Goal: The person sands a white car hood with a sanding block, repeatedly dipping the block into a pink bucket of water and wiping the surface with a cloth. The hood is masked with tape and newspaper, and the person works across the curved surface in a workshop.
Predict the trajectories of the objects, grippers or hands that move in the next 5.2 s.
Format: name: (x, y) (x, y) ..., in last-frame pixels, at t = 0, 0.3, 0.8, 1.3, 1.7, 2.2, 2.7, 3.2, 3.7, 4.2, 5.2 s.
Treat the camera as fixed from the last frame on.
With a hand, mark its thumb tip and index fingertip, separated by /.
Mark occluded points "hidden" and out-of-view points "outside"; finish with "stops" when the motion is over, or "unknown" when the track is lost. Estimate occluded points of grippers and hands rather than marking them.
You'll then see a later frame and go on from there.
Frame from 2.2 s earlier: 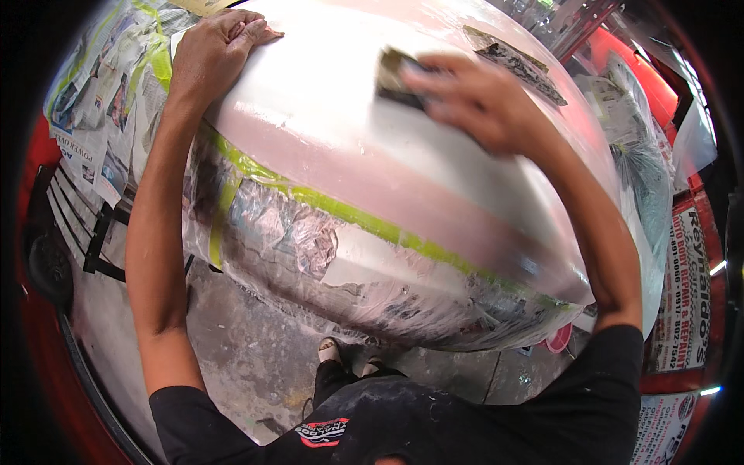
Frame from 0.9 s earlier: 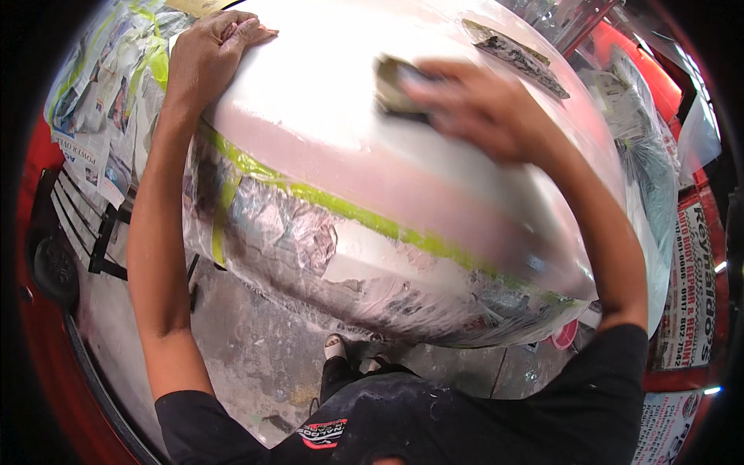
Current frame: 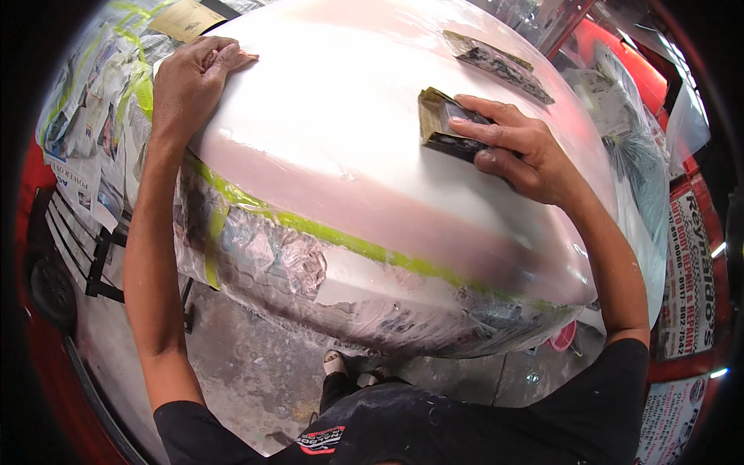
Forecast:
short sanding block wrapped in sandpaper: (457, 128) (444, 96) (429, 70) (561, 88) (549, 161) (408, 57) (427, 71) (445, 74) (418, 42) (376, 63) (397, 166)
small pink cloth: (237, 57) (242, 55) (247, 54) (447, 94) (445, 138) (245, 62) (234, 71) (235, 72) (248, 62) (245, 57) (239, 81)
left hand: (229, 49)/(226, 43) (236, 45)/(232, 38) (242, 46)/(238, 39) (449, 107)/(450, 99) (446, 139)/(442, 137) (250, 56)/(243, 45) (240, 61)/(233, 51) (238, 61)/(231, 49) (250, 53)/(245, 42) (250, 50)/(243, 40) (242, 51)/(250, 49)
right hand: (469, 141)/(443, 110) (462, 118)/(440, 93) (446, 92)/(428, 65) (565, 79)/(563, 55) (557, 188)/(549, 156) (420, 77)/(403, 51) (446, 94)/(428, 68) (458, 91)/(441, 68) (434, 63)/(420, 42) (400, 87)/(373, 59) (421, 196)/(383, 181)

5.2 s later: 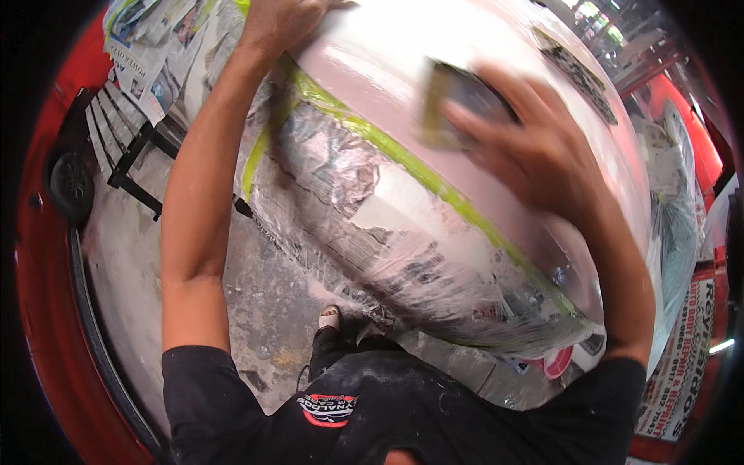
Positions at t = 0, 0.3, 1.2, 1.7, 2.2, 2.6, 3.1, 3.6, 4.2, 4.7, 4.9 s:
short sanding block wrapped in sandpaper: (467, 108) (412, 58) (329, 30) (350, 80) (310, 20) (579, 239) (610, 287) (612, 253) (638, 274) (634, 264) (627, 279)
small pink cloth: (331, 5) (290, 15) (170, 75) (145, 114) (188, 63) (201, 39) (556, 195) (534, 142) (580, 130) stops
left hand: outside outside (156, 66)/(171, 55) (137, 117)/(144, 94) (172, 70)/(186, 43) (179, 36)/(202, 22) (505, 139)/(529, 117) (499, 113)/(502, 92) (570, 230)/(590, 176) (592, 317)/(612, 250) (574, 339)/(601, 279)
right hand: (481, 145)/(452, 116) (431, 96)/(403, 63) (338, 73)/(316, 44) (349, 116)/(326, 84) (304, 37)/(298, 22) (551, 255)/(580, 235) (587, 285)/(613, 280) (598, 270)/(611, 251) (630, 283)/(638, 270) (622, 278)/(632, 263) (615, 294)/(627, 278)

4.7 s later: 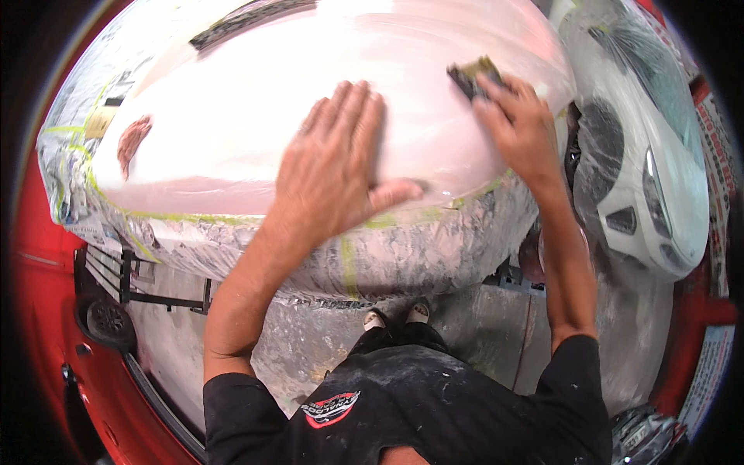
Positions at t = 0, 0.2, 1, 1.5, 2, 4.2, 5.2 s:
short sanding block wrapped in sandpaper: (478, 80) (463, 107) (591, 207) (516, 140) (460, 181) (300, 138) (237, 73)
left hand: (416, 199)/(372, 101) (410, 246)/(377, 146) (324, 261)/(327, 155) (461, 243)/(448, 138) (238, 249)/(182, 183) (146, 131)/(132, 131) (149, 124)/(137, 123)
right hand: (475, 112)/(476, 81) (464, 141)/(461, 105) (588, 216)/(599, 195) (522, 171)/(520, 131) (476, 219)/(449, 197) (339, 161)/(293, 160) (253, 83)/(233, 72)

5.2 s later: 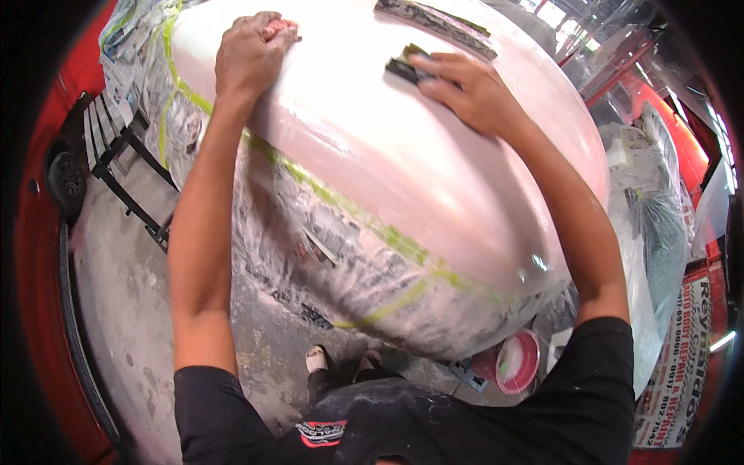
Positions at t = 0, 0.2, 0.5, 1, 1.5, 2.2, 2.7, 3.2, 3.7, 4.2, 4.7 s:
short sanding block wrapped in sandpaper: (415, 67) (420, 106) (403, 73) (434, 164) (435, 167) (337, 73) (384, 83) (454, 111) (473, 155) (488, 223) (495, 230)
small pink cloth: (277, 29) (263, 37) (266, 33) (259, 36) (260, 36) (267, 28) (272, 24) (263, 26) (249, 33) stops
left hand: (284, 29)/(270, 16) (274, 36)/(260, 22) (272, 36)/(270, 44) (268, 36)/(258, 30) (269, 38)/(265, 44) (284, 26)/(287, 29) (280, 25)/(275, 19) (286, 28)/(276, 14) (265, 36)/(253, 22) (266, 29)/(253, 17) (271, 31)/(262, 20)
right hand: (423, 89)/(410, 63) (433, 134)/(420, 98) (418, 95)/(406, 69) (449, 202)/(422, 171) (445, 201)/(419, 166) (360, 90)/(341, 63) (407, 104)/(386, 74) (460, 141)/(447, 110) (480, 191)/(470, 159) (482, 253)/(477, 235) (488, 266)/(487, 235)

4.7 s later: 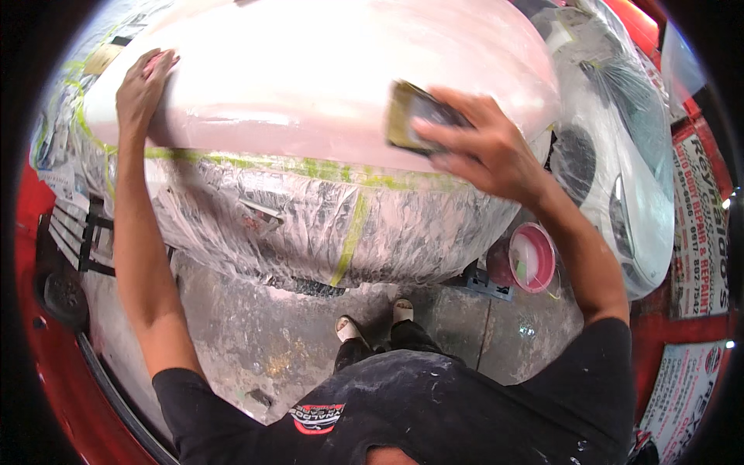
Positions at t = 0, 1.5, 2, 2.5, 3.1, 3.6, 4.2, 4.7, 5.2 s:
short sanding block wrapped in sandpaper: (425, 121) (490, 120) (242, 48) (187, 45) (183, 57) (158, 76) (123, 87) (150, 62) (178, 53)
small pink cloth: (156, 64) (176, 42) (116, 72) (112, 74) (112, 76) hidden hidden (118, 71) (113, 74)
left hand: (171, 54)/(162, 49) (181, 36)/(177, 36) (116, 69)/(112, 68) (111, 76)/(117, 74) (108, 77)/(112, 74) (104, 80)/(109, 77) (109, 74)/(115, 70) stops
right hand: (437, 159)/(416, 127) (508, 171)/(494, 120) (264, 69)/(235, 50) (201, 54)/(190, 46) (199, 62)/(180, 59) (174, 84)/(155, 84) (137, 95)/(127, 92) (164, 66)/(151, 60) (192, 60)/(179, 54)

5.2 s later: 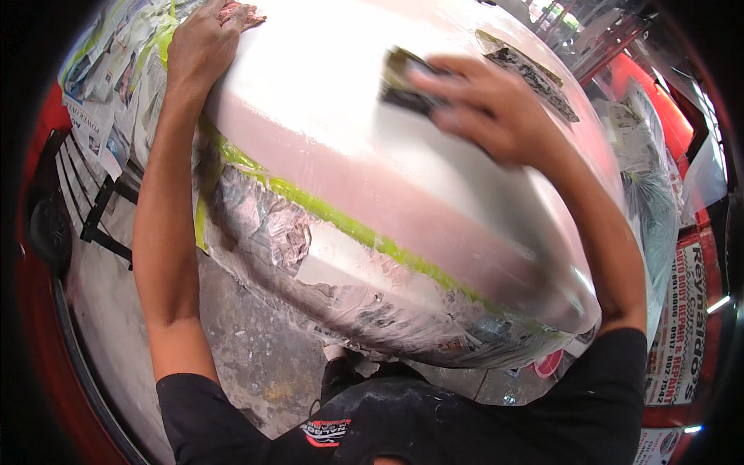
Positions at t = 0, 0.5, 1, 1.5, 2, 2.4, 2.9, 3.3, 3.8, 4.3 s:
short sanding block wrapped in sandpaper: (416, 84) (473, 110) (427, 43) (553, 75) (503, 157) (438, 106) (450, 117) (431, 107) (398, 42) (410, 40)
small pink cloth: (239, 15) (233, 18) (250, 8) (480, 103) (238, 34) (253, 31) (260, 31) (251, 32) (266, 22) (267, 25)
left hand: (231, 17)/(241, 17) (225, 20)/(235, 18) (244, 9)/(251, 6) (486, 112)/(470, 102) (240, 28)/(238, 20) (249, 23)/(255, 32) (260, 24)/(254, 14) (253, 24)/(250, 18) (268, 15)/(265, 7) (272, 18)/(272, 12)
right hand: (442, 118)/(415, 85) (485, 142)/(467, 107) (441, 70)/(429, 35) (555, 64)/(551, 44) (511, 195)/(498, 157) (461, 143)/(436, 108) (469, 154)/(441, 113) (447, 143)/(420, 110) (406, 66)/(391, 34) (423, 70)/(410, 42)

